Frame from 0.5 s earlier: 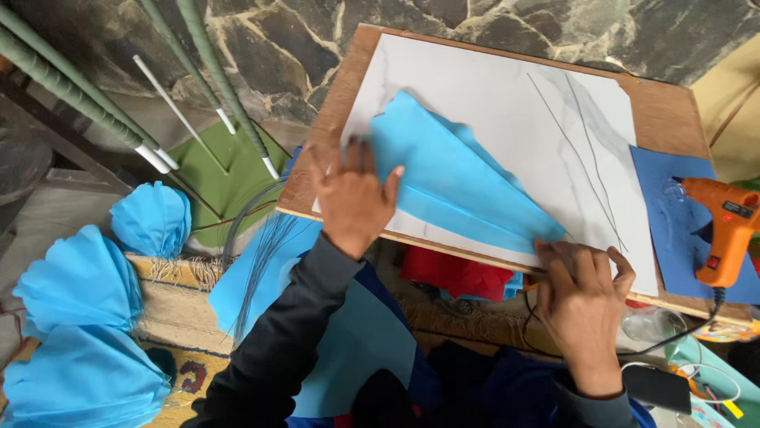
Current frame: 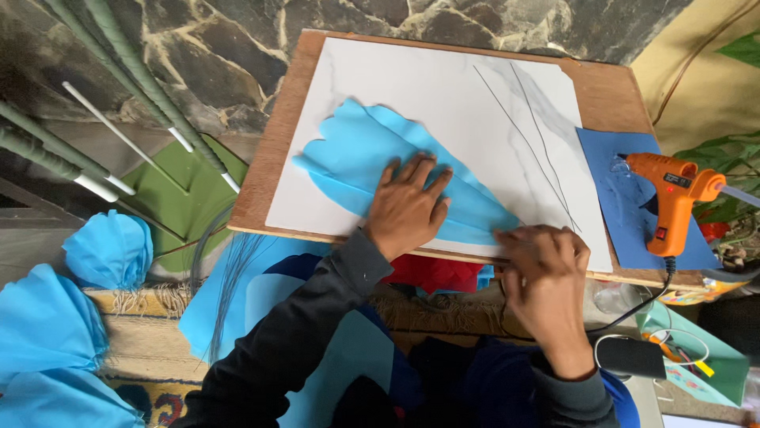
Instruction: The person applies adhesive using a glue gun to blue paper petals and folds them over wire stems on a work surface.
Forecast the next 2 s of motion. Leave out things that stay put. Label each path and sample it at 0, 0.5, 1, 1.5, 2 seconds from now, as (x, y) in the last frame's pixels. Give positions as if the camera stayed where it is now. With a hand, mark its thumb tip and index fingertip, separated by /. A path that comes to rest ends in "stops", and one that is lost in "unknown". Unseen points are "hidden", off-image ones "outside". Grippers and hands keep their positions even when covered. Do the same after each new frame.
left hand: (446, 204)/(449, 176) (436, 194)/(433, 162) (388, 155)/(366, 120) (384, 141)/(364, 100) (444, 213)/(465, 183)
right hand: (519, 257)/(502, 245) (455, 222)/(452, 190) (457, 223)/(454, 190) (459, 224)/(454, 190) (582, 229)/(562, 211)

